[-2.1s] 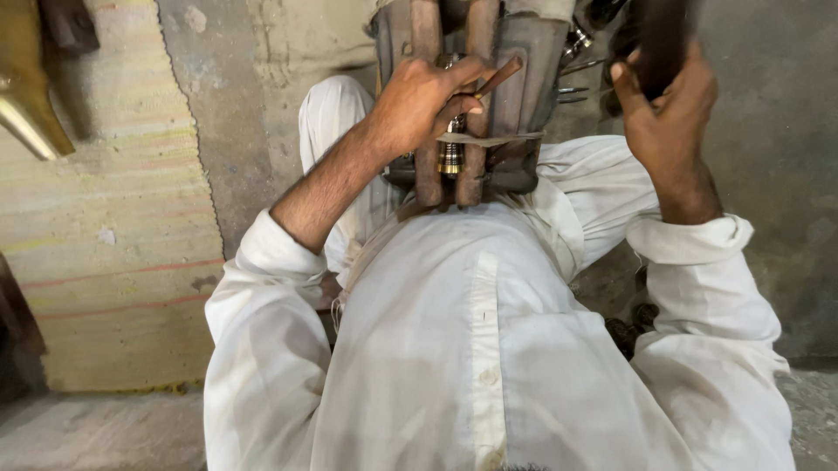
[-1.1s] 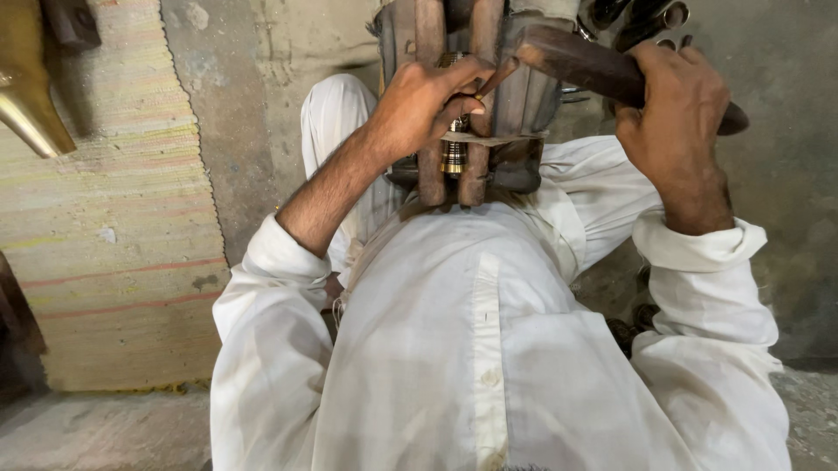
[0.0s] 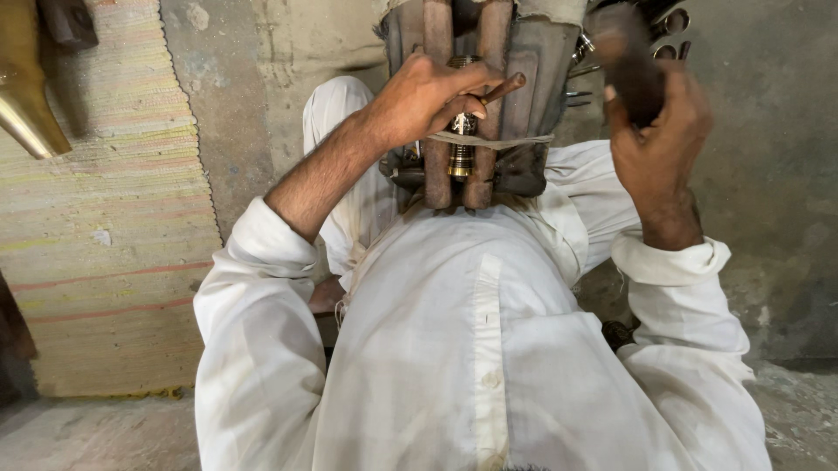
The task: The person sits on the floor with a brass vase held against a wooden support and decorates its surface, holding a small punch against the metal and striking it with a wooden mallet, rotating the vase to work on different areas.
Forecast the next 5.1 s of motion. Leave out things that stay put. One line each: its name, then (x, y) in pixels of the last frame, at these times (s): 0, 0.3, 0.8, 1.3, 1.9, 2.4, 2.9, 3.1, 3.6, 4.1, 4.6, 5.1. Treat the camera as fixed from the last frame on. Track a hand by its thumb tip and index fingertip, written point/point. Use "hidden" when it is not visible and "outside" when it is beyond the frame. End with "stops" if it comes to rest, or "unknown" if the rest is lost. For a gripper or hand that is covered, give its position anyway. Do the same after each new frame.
dark wooden mallet: (642, 85) (641, 93) (648, 86) (647, 107) (656, 103) (562, 86) (492, 49) (505, 46) (522, 67) (589, 135) (610, 125) (603, 128)
small wooden-handled punch: (495, 93) (497, 93) (491, 101) (494, 105) (493, 97) (420, 91) (433, 125) (432, 124) (417, 89) (502, 97) stops
left hand: (480, 107)/(497, 77) (472, 101)/(495, 80) (472, 106)/(495, 86) (469, 103)/(494, 91) (476, 106)/(496, 83) (431, 112)/(423, 83) (433, 154)/(428, 125) (432, 152)/(428, 122) (429, 116)/(422, 84) (490, 116)/(511, 82) (488, 117)/(502, 88) (489, 117)/(501, 87)
right hand: (611, 103)/(627, 82) (638, 107)/(641, 77) (642, 106)/(649, 83) (651, 115)/(651, 88) (664, 112)/(666, 85) (524, 110)/(545, 88) (445, 80)/(462, 47) (460, 76)/(462, 49) (480, 76)/(485, 41) (562, 156)/(572, 130) (590, 136)/(617, 105) (594, 140)/(616, 106)

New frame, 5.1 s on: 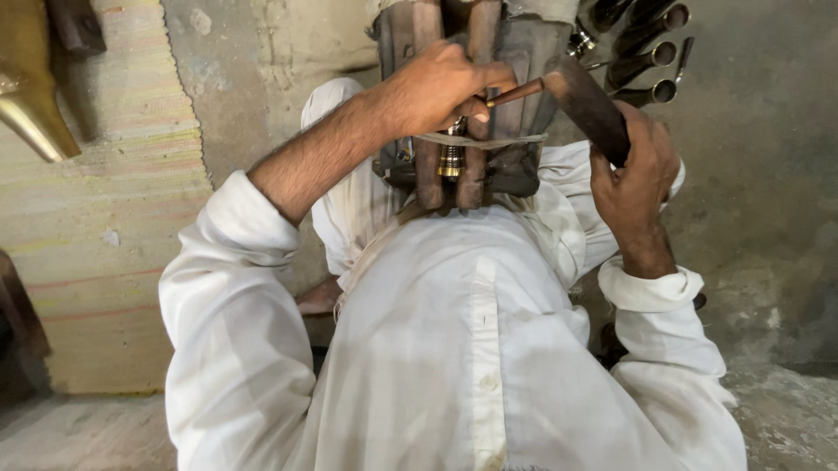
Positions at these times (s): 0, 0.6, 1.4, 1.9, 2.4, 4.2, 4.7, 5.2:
dark wooden mallet: (606, 127) (603, 126) (625, 127) (598, 135) (608, 120) hidden hidden (524, 9)
small wooden-handled punch: (503, 98) (505, 99) (504, 103) (496, 106) (450, 85) (449, 86) (446, 87) (412, 89)
left hand: (490, 117)/(501, 87) (492, 118)/(510, 88) (487, 118)/(504, 92) (481, 118)/(497, 93) (463, 97)/(445, 64) (466, 97)/(438, 77) (463, 97)/(437, 80) (436, 99)/(410, 86)
right hand: (597, 138)/(619, 105) (595, 141)/(620, 113) (604, 150)/(629, 114) (575, 150)/(600, 122) (579, 144)/(598, 116) unknown

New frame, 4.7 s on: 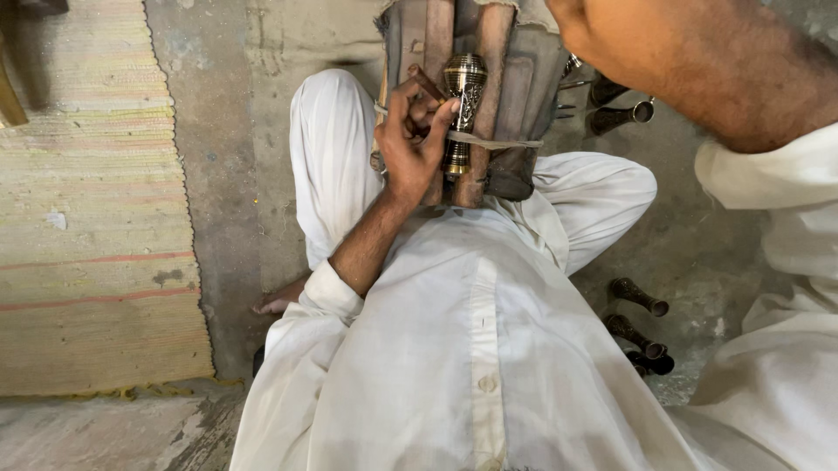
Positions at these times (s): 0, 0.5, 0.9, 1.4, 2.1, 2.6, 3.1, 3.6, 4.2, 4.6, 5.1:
dark wooden mallet: hidden (516, 23) (463, 46) (542, 57) (593, 69) (606, 85) (612, 74) (624, 74) (616, 60) (650, 31) (627, 33)
small wooden-handled punch: (433, 90) (400, 90) (386, 93) (435, 94) (474, 92) (476, 95) (479, 94) (482, 98) (467, 96) stops
left hand: (450, 102)/(425, 83) (423, 102)/(398, 86) (408, 107)/(386, 82) (447, 113)/(428, 84) (468, 116)/(467, 85) (469, 117)/(469, 86) (471, 117)/(476, 84) (473, 121)/(480, 87) (461, 119)/(464, 76) (454, 116)/(456, 80) (459, 115)/(457, 79)

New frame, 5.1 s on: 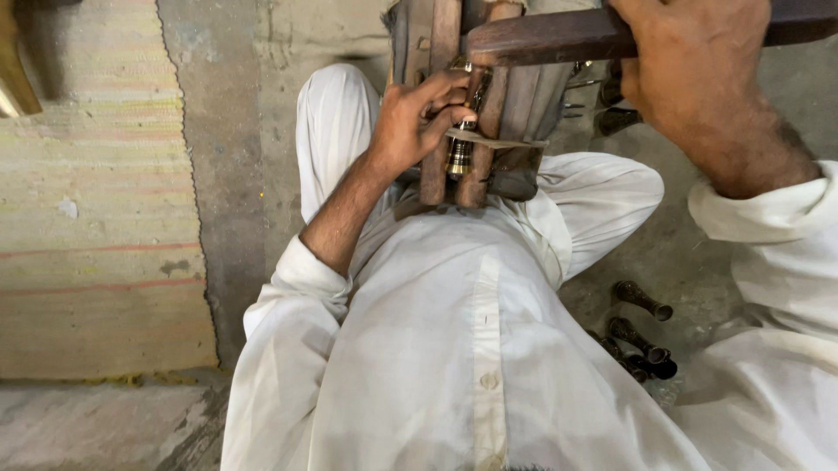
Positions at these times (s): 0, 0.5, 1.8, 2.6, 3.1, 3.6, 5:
dark wooden mallet: (642, 30) (657, 27) hidden hidden hidden hidden (624, 16)
small wooden-handled punch: (471, 94) (476, 93) (450, 83) (452, 83) (444, 83) (450, 90) (467, 93)
left hand: (467, 112)/(466, 75) (467, 114)/(469, 77) (460, 102)/(441, 70) (461, 105)/(444, 72) (459, 101)/(439, 72) (460, 103)/(443, 82) (469, 110)/(454, 86)

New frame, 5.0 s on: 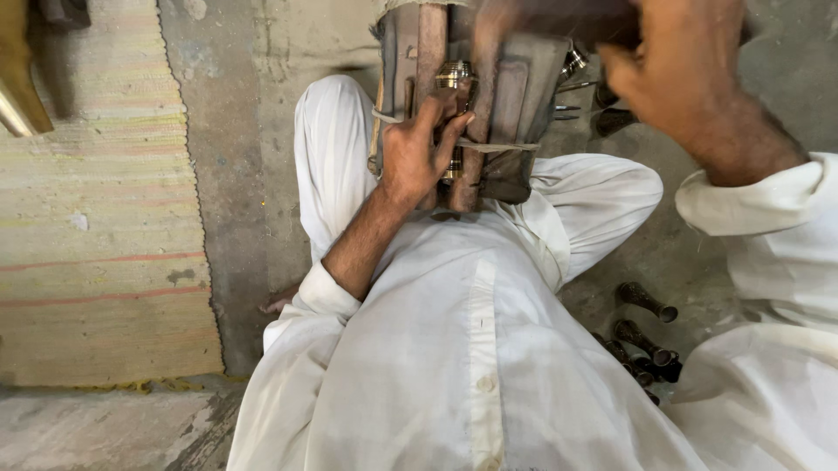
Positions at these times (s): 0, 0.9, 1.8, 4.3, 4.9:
dark wooden mallet: (615, 20) (611, 30) (592, 6) (600, 8) (558, 198)
small wooden-handled punch: (463, 99) (457, 101) (445, 89) (413, 80) (427, 59)
left hand: (467, 116)/(450, 93) (462, 119)/(444, 91) (452, 109)/(436, 76) (435, 97)/(418, 72) (439, 86)/(426, 52)
right hand: (623, 46)/(607, 23) (621, 37)/(605, 15) (578, 30)/(598, 11) (589, 46)/(595, 5) (529, 167)/(533, 174)

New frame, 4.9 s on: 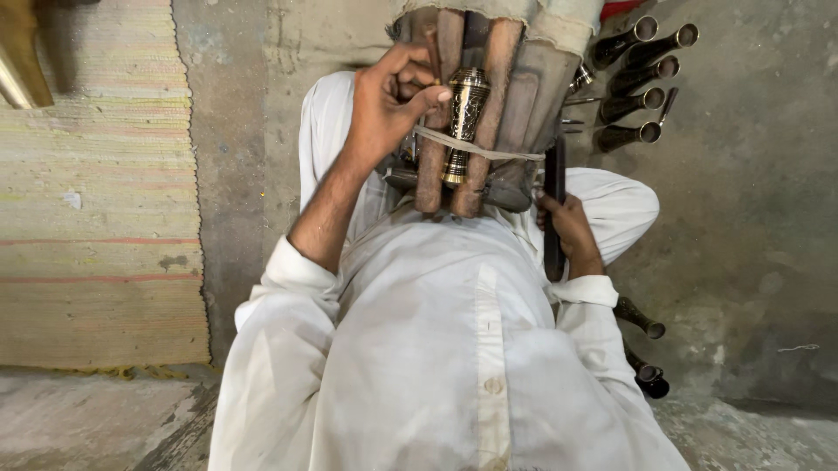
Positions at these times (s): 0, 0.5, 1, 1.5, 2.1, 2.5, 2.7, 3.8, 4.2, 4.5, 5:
dark wooden mallet: (555, 209) (577, 167) (611, 124) (626, 118) (637, 116) (630, 123) (661, 112) (634, 101) (628, 104) (673, 82) (626, 116)
small wooden-handled punch: (436, 63) (494, 76) (496, 81) (502, 85) (504, 88) (503, 89) (504, 82) stops
left hand: (446, 90)/(435, 56) (483, 95)/(497, 60) (488, 94)/(498, 66) (479, 88)/(501, 69) (476, 89)/(500, 75) (476, 89)/(502, 75) (493, 99)/(504, 70) (501, 100)/(510, 63) stops
right hand: (529, 177)/(532, 184) (550, 169)/(556, 152) (609, 131)/(629, 102) (624, 136)/(638, 100) (637, 140)/(649, 105) (633, 150)/(647, 111) (640, 129)/(673, 101) (618, 117)/(640, 89) (619, 116)/(642, 97) (620, 114)/(652, 95) (622, 128)/(642, 105)

